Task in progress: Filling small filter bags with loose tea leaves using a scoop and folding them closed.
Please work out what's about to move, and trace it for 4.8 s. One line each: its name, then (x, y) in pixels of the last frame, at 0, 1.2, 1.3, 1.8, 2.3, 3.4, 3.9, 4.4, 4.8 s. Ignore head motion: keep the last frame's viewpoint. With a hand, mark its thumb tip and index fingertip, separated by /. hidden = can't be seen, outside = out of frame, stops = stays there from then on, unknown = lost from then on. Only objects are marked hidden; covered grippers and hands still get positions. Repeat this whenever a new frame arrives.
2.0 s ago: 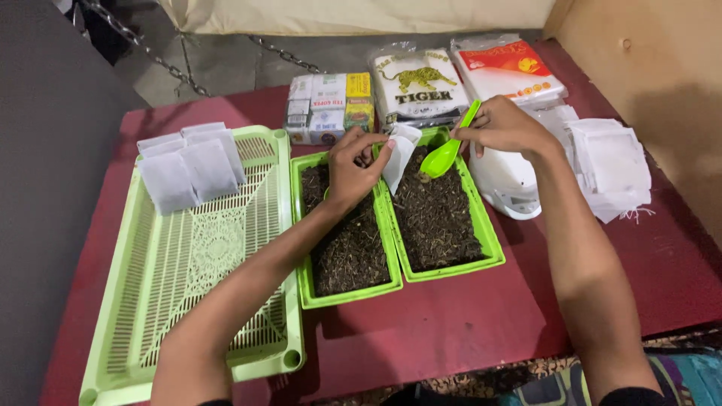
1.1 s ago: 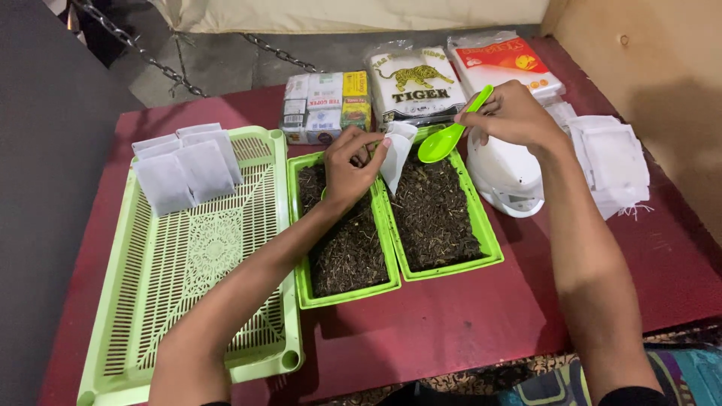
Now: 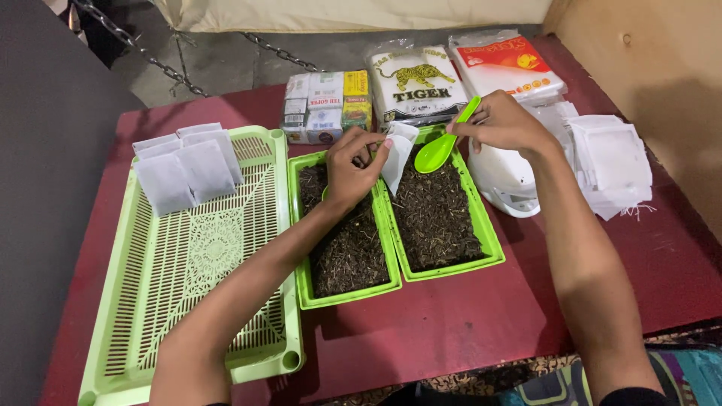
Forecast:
green plastic scoop: (443, 143) (443, 155) (441, 157) (433, 164) (421, 167) (450, 98) (441, 100) (441, 143) (438, 137)
left hand: (385, 142)/(385, 138) (391, 145)/(389, 140) (389, 144)/(388, 141) (379, 147)/(380, 149) (378, 148)/(379, 152) (387, 145)/(384, 145) (383, 143)/(382, 139) (375, 134)/(383, 127) (388, 138)/(397, 131)
right hand: (448, 133)/(449, 132) (443, 145)/(446, 149) (442, 144)/(444, 149) (433, 154)/(443, 156) (426, 150)/(434, 145) (462, 85)/(469, 104) (450, 93)/(450, 85) (444, 138)/(452, 142) (438, 139)/(438, 108)

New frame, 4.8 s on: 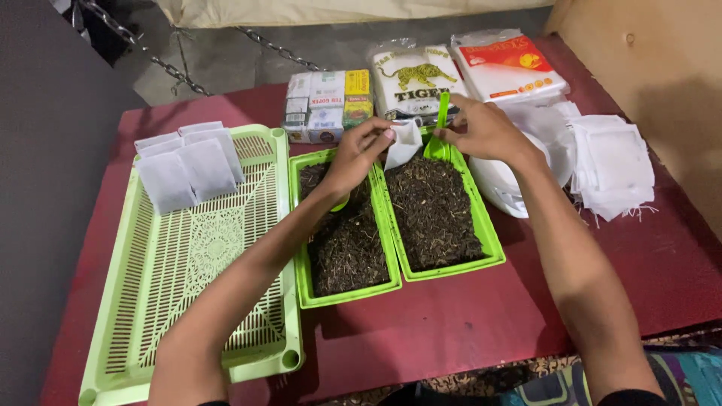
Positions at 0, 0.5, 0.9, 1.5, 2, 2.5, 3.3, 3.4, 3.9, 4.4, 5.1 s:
green plastic scoop: (439, 135) (432, 113) stops
white filter bag: (403, 142) (399, 156) (409, 121) (400, 117) (401, 122) (405, 123) (414, 116) (415, 117) (415, 120) (410, 126) (412, 126)
left hand: (389, 137)/(398, 130) (393, 133)/(399, 138) (373, 116)/(406, 132) (396, 131)/(401, 146) (396, 131)/(394, 127) (400, 140)/(399, 133) (400, 142)/(400, 136) (397, 141)/(399, 137) (397, 137)/(398, 132) (396, 138)/(398, 136) (403, 133)/(402, 128)
right hand: (439, 138)/(440, 107) (436, 166)/(419, 147) (427, 142)/(417, 133) (412, 144)/(405, 129) (410, 146)/(408, 142) (407, 142)/(403, 136) (416, 127)/(413, 143) (417, 124)/(413, 142) (420, 127)/(409, 128) (417, 128)/(407, 125) (423, 126)/(410, 131)

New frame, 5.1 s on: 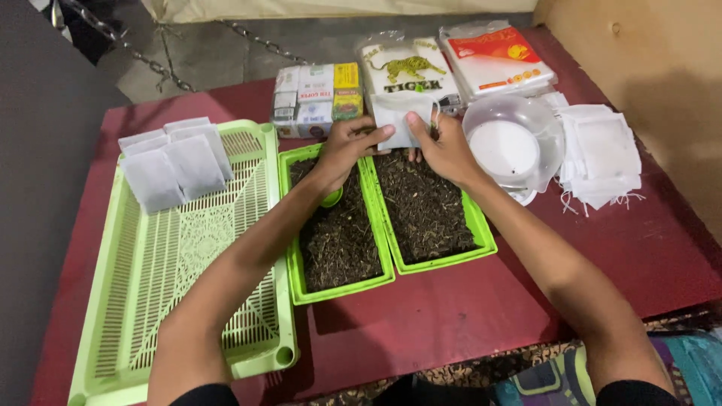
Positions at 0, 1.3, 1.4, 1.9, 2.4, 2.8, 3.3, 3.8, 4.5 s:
left hand: (393, 127)/(392, 122) (398, 133)/(393, 136) (400, 141)/(396, 138) (395, 138)/(391, 122) (386, 141)/(385, 129) (389, 132)/(388, 125) (390, 135)/(390, 128) (396, 138)/(390, 124) (392, 138)/(384, 140)
right hand: (413, 119)/(400, 124) (415, 116)/(407, 128) (417, 111)/(403, 123) (414, 113)/(404, 125) (403, 126)/(398, 123) (400, 138)/(396, 125) (410, 129)/(405, 121) (409, 136)/(403, 122) (406, 138)/(394, 127)

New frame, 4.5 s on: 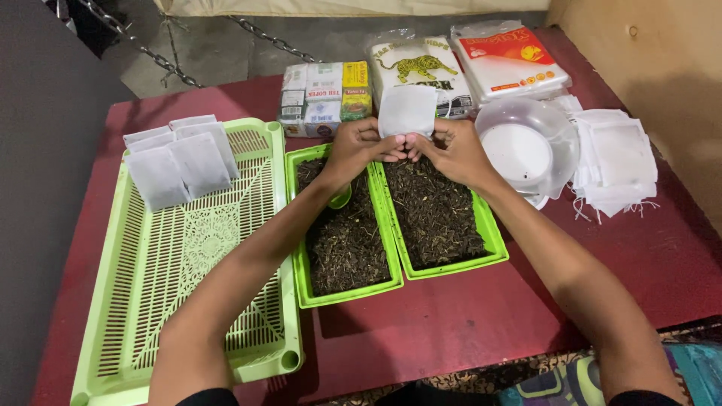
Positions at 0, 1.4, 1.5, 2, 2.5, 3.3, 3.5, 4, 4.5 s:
left hand: (404, 140)/(396, 141) (410, 148)/(405, 135) (407, 142)/(405, 133) (403, 131)/(401, 132) (406, 140)/(404, 129) (404, 144)/(398, 130) (408, 143)/(405, 133) (402, 136)/(401, 124) (399, 139)/(396, 127)
right hand: (418, 140)/(406, 128) (431, 117)/(417, 114) (430, 118)/(419, 114) (422, 120)/(416, 113) (412, 132)/(410, 124) (413, 126)/(404, 122) (417, 123)/(409, 120) (410, 133)/(405, 136) (409, 127)/(415, 142)

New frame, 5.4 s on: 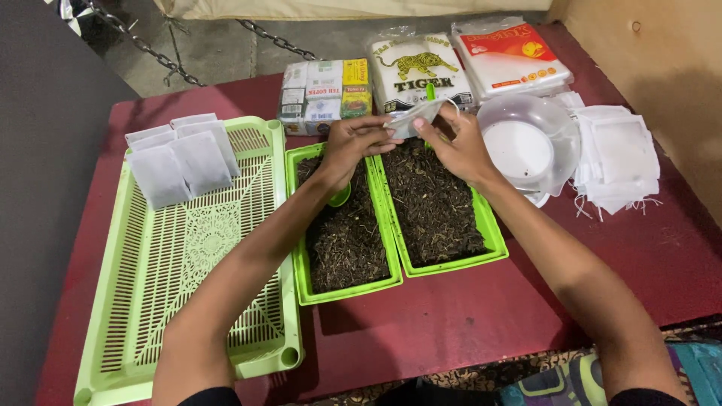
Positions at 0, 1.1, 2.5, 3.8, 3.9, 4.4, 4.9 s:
green plastic scoop: (430, 95) (430, 95) (436, 123) (426, 111) (426, 110) (425, 111) (436, 116)
white filter bag: (414, 118) (410, 110) (400, 124) stops
left hand: (391, 132)/(392, 119) (400, 114)/(397, 109) (382, 119)/(387, 117) stops
right hand: (419, 126)/(411, 116) (423, 141)/(423, 93) (431, 119)/(430, 98) (428, 101)/(432, 100) (425, 104)/(427, 100) (420, 105)/(421, 107) (437, 93)/(447, 102)

